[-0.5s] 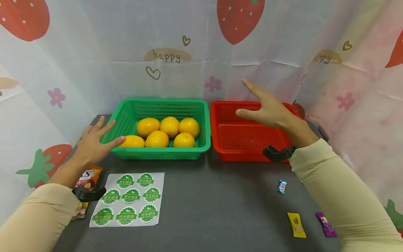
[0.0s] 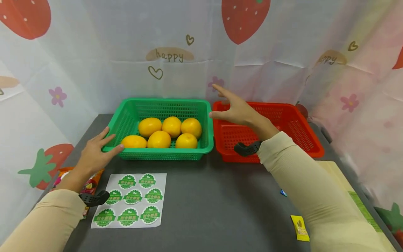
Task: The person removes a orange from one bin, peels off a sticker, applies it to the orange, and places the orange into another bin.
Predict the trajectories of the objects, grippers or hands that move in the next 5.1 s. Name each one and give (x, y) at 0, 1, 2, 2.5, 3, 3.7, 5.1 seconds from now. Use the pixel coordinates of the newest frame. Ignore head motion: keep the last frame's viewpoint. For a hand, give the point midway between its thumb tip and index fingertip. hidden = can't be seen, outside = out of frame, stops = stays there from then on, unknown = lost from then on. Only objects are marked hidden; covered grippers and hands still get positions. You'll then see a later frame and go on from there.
orange: (191, 128) (191, 128) (189, 120) (208, 125) (229, 171) (229, 185) (226, 186)
right hand: (207, 101) (182, 114) (185, 114) (209, 117) (233, 163) (227, 177) (224, 182)

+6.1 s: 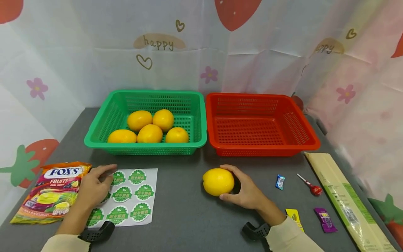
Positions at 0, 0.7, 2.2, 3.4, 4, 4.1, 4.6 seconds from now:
round green and white sticker: (117, 178) (117, 178) (122, 170) (216, 177) (221, 178) stops
left hand: (118, 167) (118, 167) (121, 160) (209, 165) (215, 168) stops

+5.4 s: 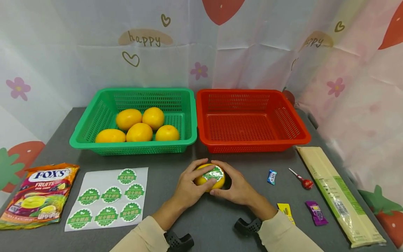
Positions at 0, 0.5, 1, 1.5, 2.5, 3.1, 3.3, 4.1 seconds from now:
orange: (210, 178) (209, 178) (210, 178) (210, 178) (210, 178) (209, 177) (209, 177) (240, 129)
round green and white sticker: (212, 173) (210, 173) (212, 172) (212, 172) (212, 172) (211, 172) (212, 171) (241, 121)
left hand: (212, 171) (209, 168) (206, 164) (205, 165) (208, 170) (210, 171) (210, 172) (235, 126)
right hand: (208, 172) (211, 166) (213, 165) (210, 166) (233, 147) (286, 125) (286, 129) (286, 133)

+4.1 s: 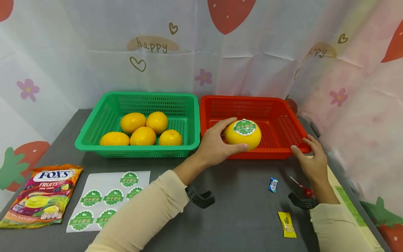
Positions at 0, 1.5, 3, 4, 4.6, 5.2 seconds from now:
orange: (243, 135) (279, 143) (275, 142) stops
round green and white sticker: (244, 127) (285, 141) (280, 138) stops
left hand: (238, 132) (267, 139) (132, 118) (99, 137) stops
right hand: (289, 140) (289, 141) (288, 139) (288, 139) (274, 115) (205, 103)

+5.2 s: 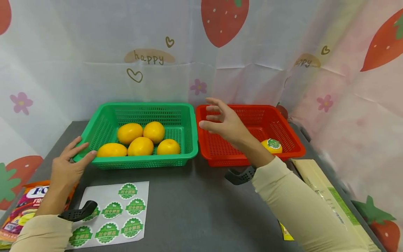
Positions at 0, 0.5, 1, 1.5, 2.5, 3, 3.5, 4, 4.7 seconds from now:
orange: (168, 148) (168, 148) (168, 149) (169, 148) (189, 147) (212, 179) (214, 190) (213, 186) (212, 185)
left hand: (96, 146) (96, 146) (96, 146) (96, 146) (97, 146) (97, 146) (96, 145) (87, 146) (130, 177)
right hand: (200, 112) (164, 127) (162, 137) (162, 145) (193, 140) (213, 167) (213, 173) (214, 175) (210, 182)

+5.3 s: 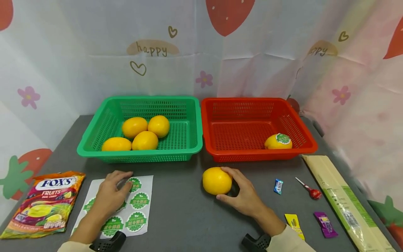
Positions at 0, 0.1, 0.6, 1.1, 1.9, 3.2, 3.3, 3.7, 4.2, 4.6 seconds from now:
round green and white sticker: (132, 185) (132, 185) (132, 182) (153, 181) (213, 184) stops
left hand: (135, 173) (135, 174) (131, 172) (151, 169) (212, 171) (217, 177) (219, 178) (218, 178) (210, 172) (212, 173)

